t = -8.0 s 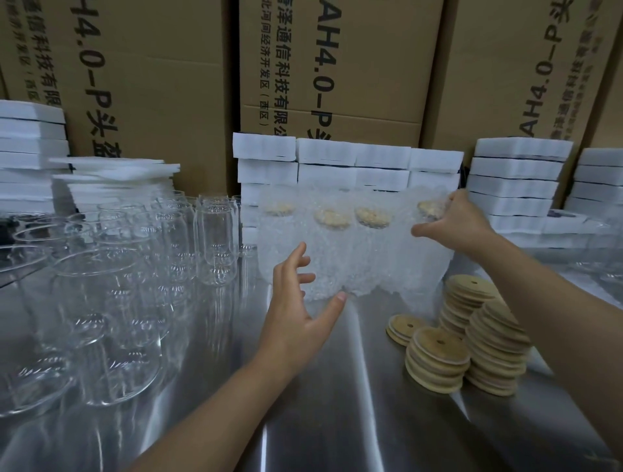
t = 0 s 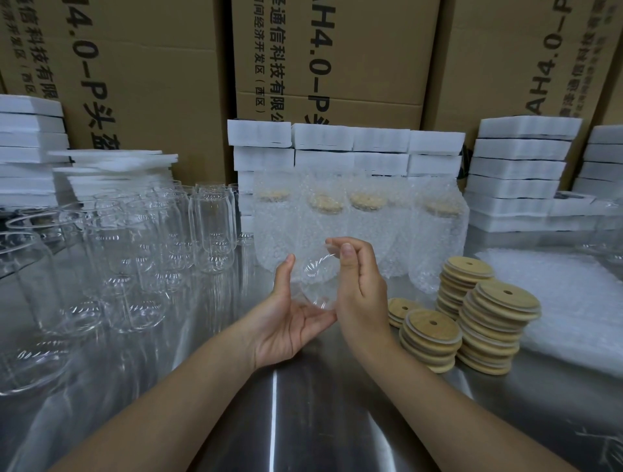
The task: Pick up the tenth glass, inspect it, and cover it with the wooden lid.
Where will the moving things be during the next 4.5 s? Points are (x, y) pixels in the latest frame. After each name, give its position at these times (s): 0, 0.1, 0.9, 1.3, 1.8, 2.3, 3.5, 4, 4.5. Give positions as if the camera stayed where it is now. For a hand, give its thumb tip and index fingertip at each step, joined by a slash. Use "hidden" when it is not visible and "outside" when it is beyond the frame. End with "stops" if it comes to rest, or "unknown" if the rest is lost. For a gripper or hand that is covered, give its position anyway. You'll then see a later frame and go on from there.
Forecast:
clear drinking glass: (319, 275) (319, 275) (323, 270) (325, 278) (331, 277) (341, 275) (303, 269) (299, 267) (275, 263)
round wooden lid: (401, 310) (401, 310) (401, 310) (401, 310) (401, 310) (401, 310) hidden hidden (351, 245)
right hand: (344, 245)/(329, 241) (348, 248)/(329, 242) (336, 241)/(344, 219) (333, 244)/(346, 227) (335, 240)/(354, 228) (335, 241)/(364, 231) (351, 284)/(359, 276) (350, 318)/(365, 297) (329, 248)/(367, 214)

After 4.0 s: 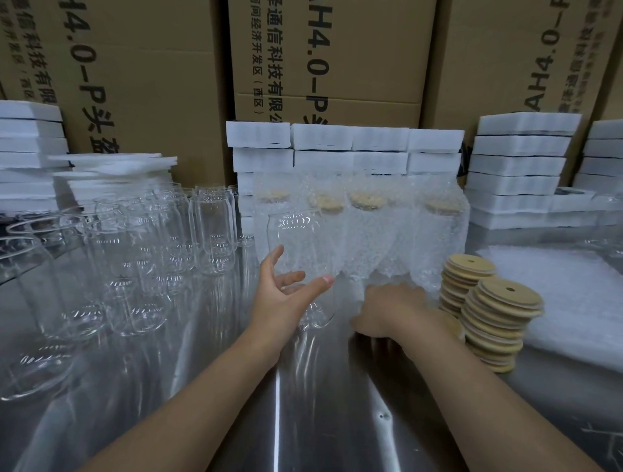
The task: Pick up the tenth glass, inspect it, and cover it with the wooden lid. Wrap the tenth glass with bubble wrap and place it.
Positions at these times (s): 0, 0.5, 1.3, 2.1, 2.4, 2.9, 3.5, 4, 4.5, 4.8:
clear drinking glass: (301, 268) (277, 264) (325, 277) (323, 282) (322, 277) (319, 274) (318, 270) (306, 253) (279, 247) (284, 248)
round wooden lid: hidden (352, 245) (343, 229) (336, 232) (335, 225) (332, 221) (329, 216) (305, 200) (266, 186) (273, 187)
bubble wrap bag: hidden hidden hidden hidden hidden (575, 305) (572, 298) (395, 291) (355, 332) (347, 338)
left hand: (336, 277)/(286, 239) (312, 268)/(257, 240) (349, 308)/(307, 242) (350, 313)/(310, 247) (349, 302)/(304, 239) (347, 298)/(301, 237) (346, 293)/(299, 232) (337, 279)/(283, 222) (317, 259)/(255, 214) (321, 262)/(258, 214)
right hand: (353, 318)/(367, 296) (330, 248)/(368, 214) (349, 235)/(338, 219) (335, 237)/(331, 221) (376, 205)/(362, 193) (519, 281)/(535, 279) (541, 277)/(545, 283) (372, 229)/(373, 222) (323, 281)/(317, 290) (311, 300)/(316, 288)

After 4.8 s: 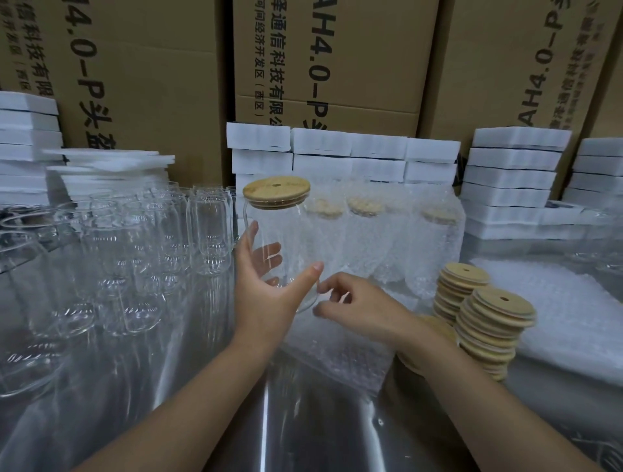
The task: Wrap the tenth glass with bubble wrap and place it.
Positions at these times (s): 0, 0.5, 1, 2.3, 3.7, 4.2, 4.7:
clear drinking glass: (283, 251) (286, 252) (310, 261) (364, 253) (322, 273) (301, 291) (339, 274)
round wooden lid: (276, 190) (277, 192) (290, 188) (396, 209) (313, 226) (276, 243) (361, 223)
bubble wrap bag: (343, 343) (340, 334) (346, 311) (335, 280) (331, 298) (309, 301) (340, 264)
left hand: (320, 266)/(259, 217) (324, 269)/(265, 218) (339, 278)/(298, 227) (304, 265)/(292, 254) (353, 309)/(288, 229) (308, 253)/(236, 214) (361, 324)/(302, 234)
right hand: (308, 304)/(313, 293) (326, 318)/(335, 332) (332, 287)/(334, 303) (335, 251)/(381, 228) (308, 284)/(329, 235) (291, 332)/(313, 251) (321, 278)/(363, 238)

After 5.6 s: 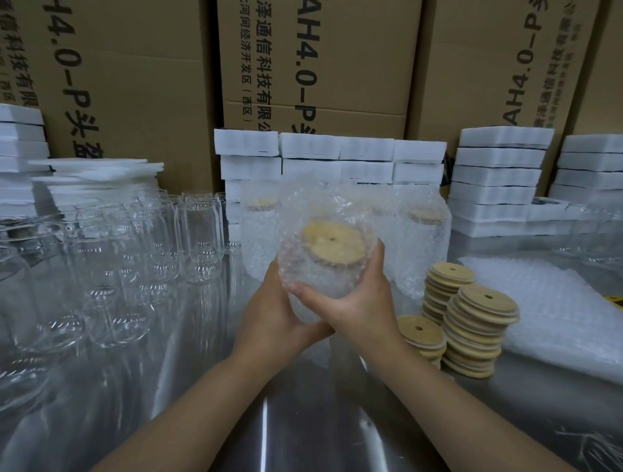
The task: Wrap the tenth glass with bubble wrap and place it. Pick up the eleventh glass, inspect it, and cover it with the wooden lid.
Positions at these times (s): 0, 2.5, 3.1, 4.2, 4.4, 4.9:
clear drinking glass: (324, 277) (381, 260) stops
round wooden lid: (333, 242) (386, 215) stops
bubble wrap bag: (326, 263) (380, 252) stops
clear drinking glass: (109, 286) (247, 243) (278, 274) (295, 292) (297, 293) (279, 280)
left hand: (345, 318)/(316, 254) (307, 315)/(308, 309) (275, 308)/(265, 280) (304, 317)/(271, 264) (307, 323)/(267, 263) (308, 308)/(276, 280)
right hand: (286, 292)/(345, 223) (234, 246)/(250, 251) (260, 298)/(279, 291) (264, 280)/(306, 262) (292, 259)/(306, 263) (306, 269)/(291, 240)

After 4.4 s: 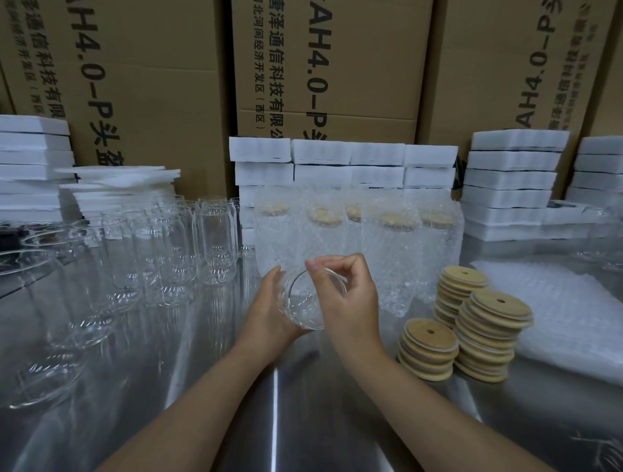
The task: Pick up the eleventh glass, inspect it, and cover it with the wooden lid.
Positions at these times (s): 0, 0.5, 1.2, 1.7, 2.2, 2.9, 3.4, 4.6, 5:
clear drinking glass: (311, 296) (295, 283) (290, 280) (301, 281) (268, 266) (300, 280) (319, 285) (322, 280) (301, 281)
left hand: (320, 325)/(281, 266) (322, 311)/(290, 283) (298, 293)/(270, 252) (302, 297)/(272, 247) (294, 269)/(291, 279) (272, 256)/(329, 281) (292, 262)/(351, 321) (300, 268)/(342, 301) (315, 269)/(316, 274)
right hand: (306, 263)/(320, 267) (320, 272)/(306, 245) (272, 298)/(301, 243) (280, 289)/(312, 249) (313, 272)/(301, 266) (281, 292)/(310, 245) (297, 281)/(320, 253) (351, 257)/(329, 249) (311, 264)/(318, 236)

